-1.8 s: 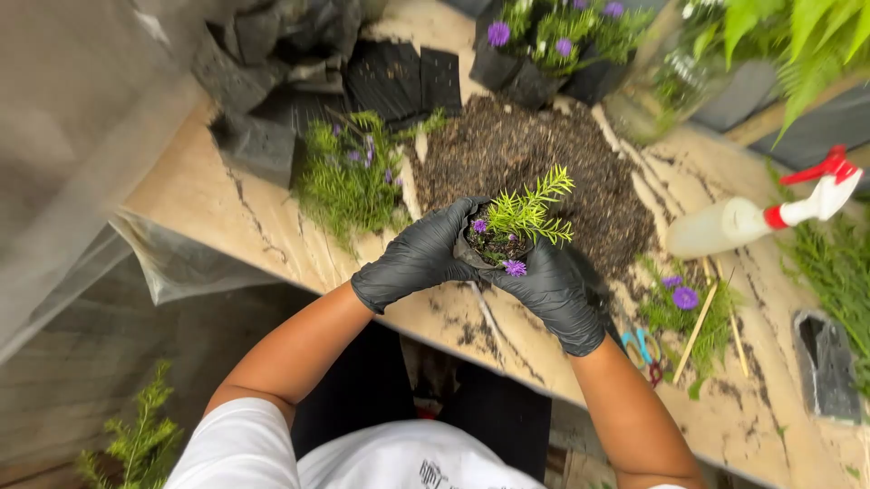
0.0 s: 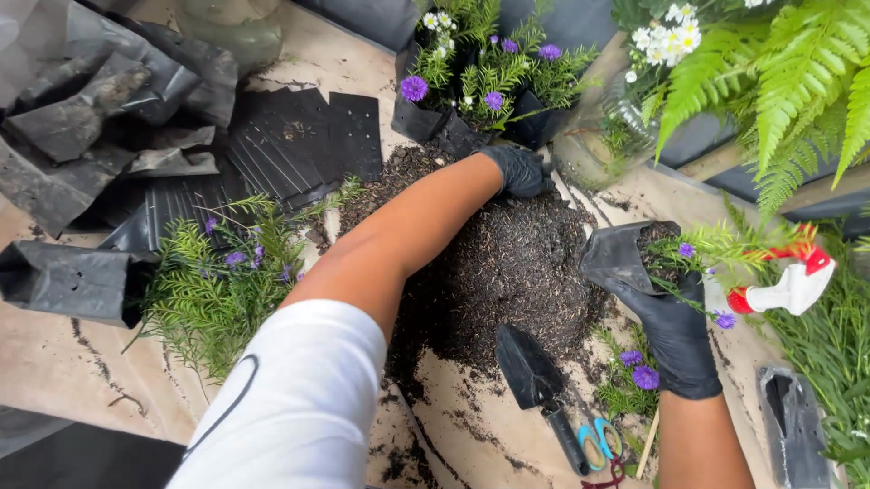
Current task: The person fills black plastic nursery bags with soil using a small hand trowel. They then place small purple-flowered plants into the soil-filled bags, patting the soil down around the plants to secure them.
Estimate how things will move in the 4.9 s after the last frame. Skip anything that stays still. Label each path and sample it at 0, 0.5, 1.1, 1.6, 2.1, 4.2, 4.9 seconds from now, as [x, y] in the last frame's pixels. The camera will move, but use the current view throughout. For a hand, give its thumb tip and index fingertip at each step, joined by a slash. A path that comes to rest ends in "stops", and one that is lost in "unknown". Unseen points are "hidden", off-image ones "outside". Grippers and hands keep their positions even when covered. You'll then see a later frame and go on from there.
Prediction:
black nursery bag with purple-flowered plant: [636, 258] [605, 187] [536, 144] [522, 144] [517, 157] stops
empty open black nursery bag: [76, 283] [76, 283] [76, 283] [76, 283] [76, 283] [76, 283] [10, 205]
left hand: [552, 178]/[552, 165] [507, 149]/[530, 170] [482, 175]/[512, 183] [490, 174]/[516, 185] [495, 178]/[534, 188] unknown
right hand: [689, 259]/[625, 232] [550, 204]/[590, 156] [512, 163]/[543, 118] [517, 166]/[530, 130] [534, 182]/[544, 155] [536, 470]/[536, 450] [527, 456]/[524, 445]

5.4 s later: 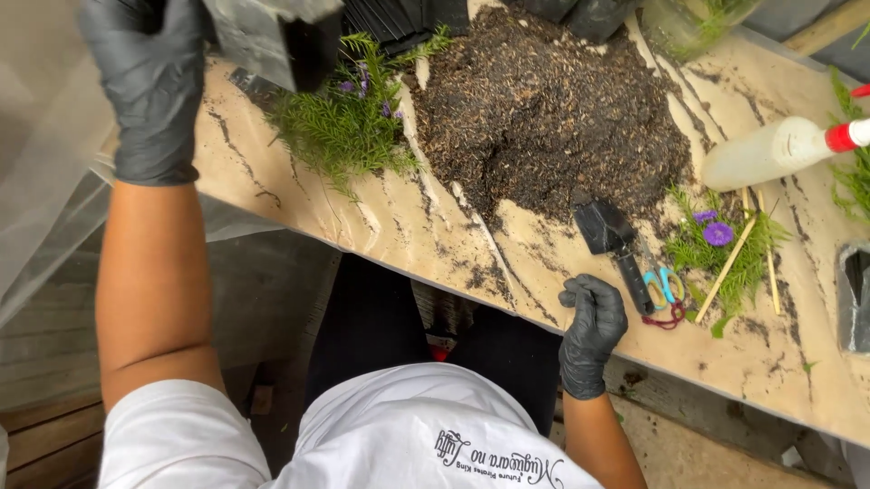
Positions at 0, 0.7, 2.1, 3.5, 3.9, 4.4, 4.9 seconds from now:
empty open black nursery bag: [275, 38] [473, 214] [335, 50] [324, 16] stops
small black hand trowel: [616, 246] [617, 242] [523, 264] [687, 161] [740, 111] [685, 102] [679, 51]
pile of dark potting soil: [546, 120] [546, 120] [546, 120] [546, 115] [566, 97] [567, 81] [558, 86]
left hand: outside [442, 194]/[448, 172] [291, 28]/outside [446, 202]/[458, 153] [458, 206]/[472, 164] [441, 235]/[455, 204] [445, 234]/[461, 212]
right hand: [584, 287]/[581, 279] [633, 282]/[641, 252] [552, 301]/[559, 270] [685, 196]/[697, 192] [758, 140]/[752, 144] [704, 140]/[717, 111] [690, 83]/[709, 64]

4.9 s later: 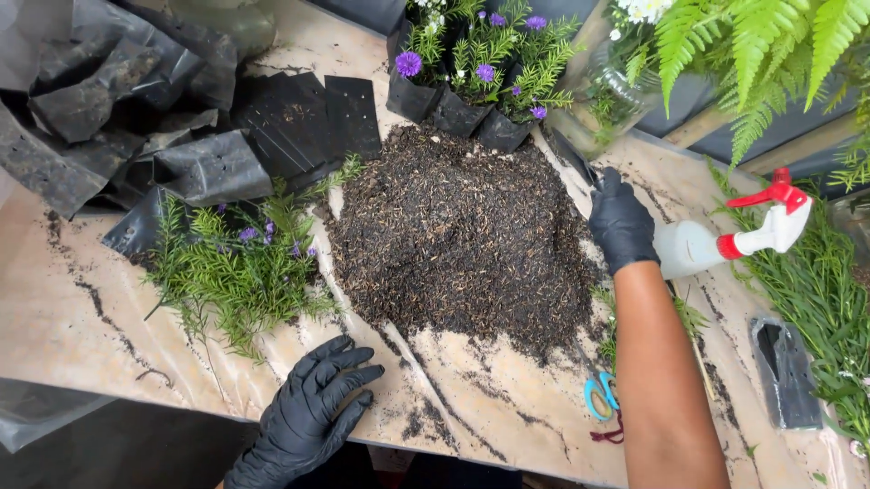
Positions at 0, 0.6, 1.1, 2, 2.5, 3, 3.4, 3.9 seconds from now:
small black hand trowel: [578, 163] [558, 174] [564, 175] [501, 160] [460, 127] [493, 157] [533, 195] [549, 190]
right hand: [592, 196]/[606, 177] [596, 198]/[590, 186] [578, 196]/[604, 180] [530, 172]/[539, 166] [481, 131]/[495, 127] [518, 168]/[525, 153] [582, 204]/[579, 187] [569, 204]/[585, 208]

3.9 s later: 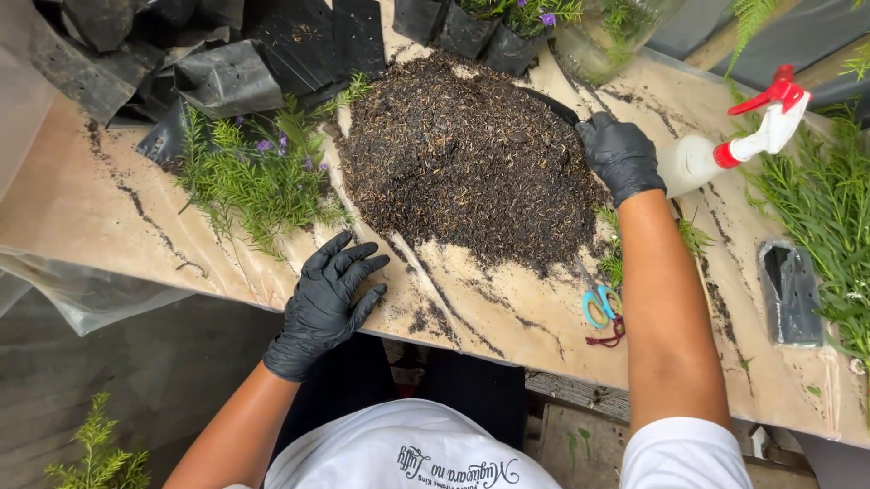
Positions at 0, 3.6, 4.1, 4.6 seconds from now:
small black hand trowel: [557, 111] [601, 275] [608, 190] [583, 190]
pile of dark potting soil: [469, 163] [488, 181] [488, 181] [481, 183]
left hand: [380, 287]/[389, 258] [244, 360]/[262, 342] [207, 339]/[236, 326] [236, 272]/[245, 246]
right hand: [576, 124]/[593, 131] [608, 311]/[611, 313] [618, 212]/[623, 229] [579, 207]/[588, 214]

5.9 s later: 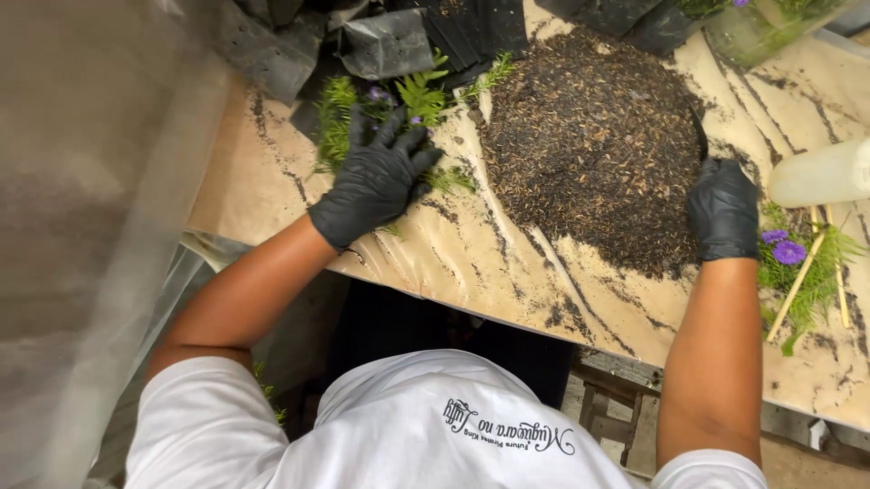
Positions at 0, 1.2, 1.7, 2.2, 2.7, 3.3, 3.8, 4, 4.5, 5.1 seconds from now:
small black hand trowel: [703, 143] [678, 80] [642, 74] [762, 119] [759, 222] [662, 172] [741, 172] [731, 167] [656, 151] [711, 262]
large bunch of green cuttings with purple flowers: [378, 136] [339, 136] stops
pile of dark potting soil: [593, 149] [560, 142] [564, 140] [573, 132] [573, 132] [557, 122] [552, 129] [555, 127] [539, 133] [537, 153]
left hand: [431, 183]/[439, 150] [421, 274]/[438, 238] [422, 284]/[442, 255] [439, 283]/[467, 255] [586, 229]/[650, 226] [585, 217]/[617, 187] [549, 218]/[580, 172] [509, 224]/[532, 162] [451, 262]/[463, 212] [425, 267]/[441, 229]
right hand: [712, 178]/[713, 171] [685, 104]/[692, 100] [666, 97]/[671, 81] [776, 147]/[771, 154] [768, 249]/[744, 258] [655, 210]/[657, 206] [728, 197]/[723, 191] [725, 201]/[720, 194] [671, 186]/[667, 178] [697, 306]/[704, 291]

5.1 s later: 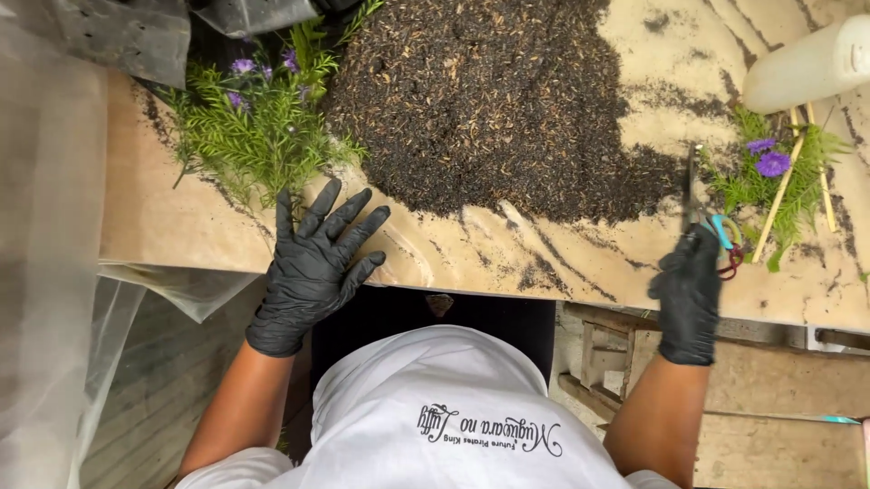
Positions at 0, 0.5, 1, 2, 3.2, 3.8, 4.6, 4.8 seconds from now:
small black hand trowel: [691, 193] [631, 188] [632, 204] [617, 103] [579, 175] [547, 112] [582, 141] [582, 141]
blue-handled scissors: [725, 231] [725, 231] [725, 231] [725, 231] [725, 231] [725, 231] [709, 242] [659, 227]
pile of dark potting soil: [478, 106] [481, 95] [483, 96] [467, 73] [462, 109] stops
left hand: [380, 254]/[388, 212] [377, 255]/[385, 214] [386, 253]/[389, 213] [373, 258]/[382, 220] [388, 272]/[390, 229] [385, 270]/[388, 232] [379, 265]/[385, 229] [379, 266]/[383, 230]
right hand: [679, 242]/[686, 225] [652, 227]/[646, 212] [631, 242]/[618, 226] [612, 132]/[603, 145] [562, 222]/[562, 192] [575, 187]/[567, 147] [691, 250]/[723, 229] [661, 230]/[692, 220]

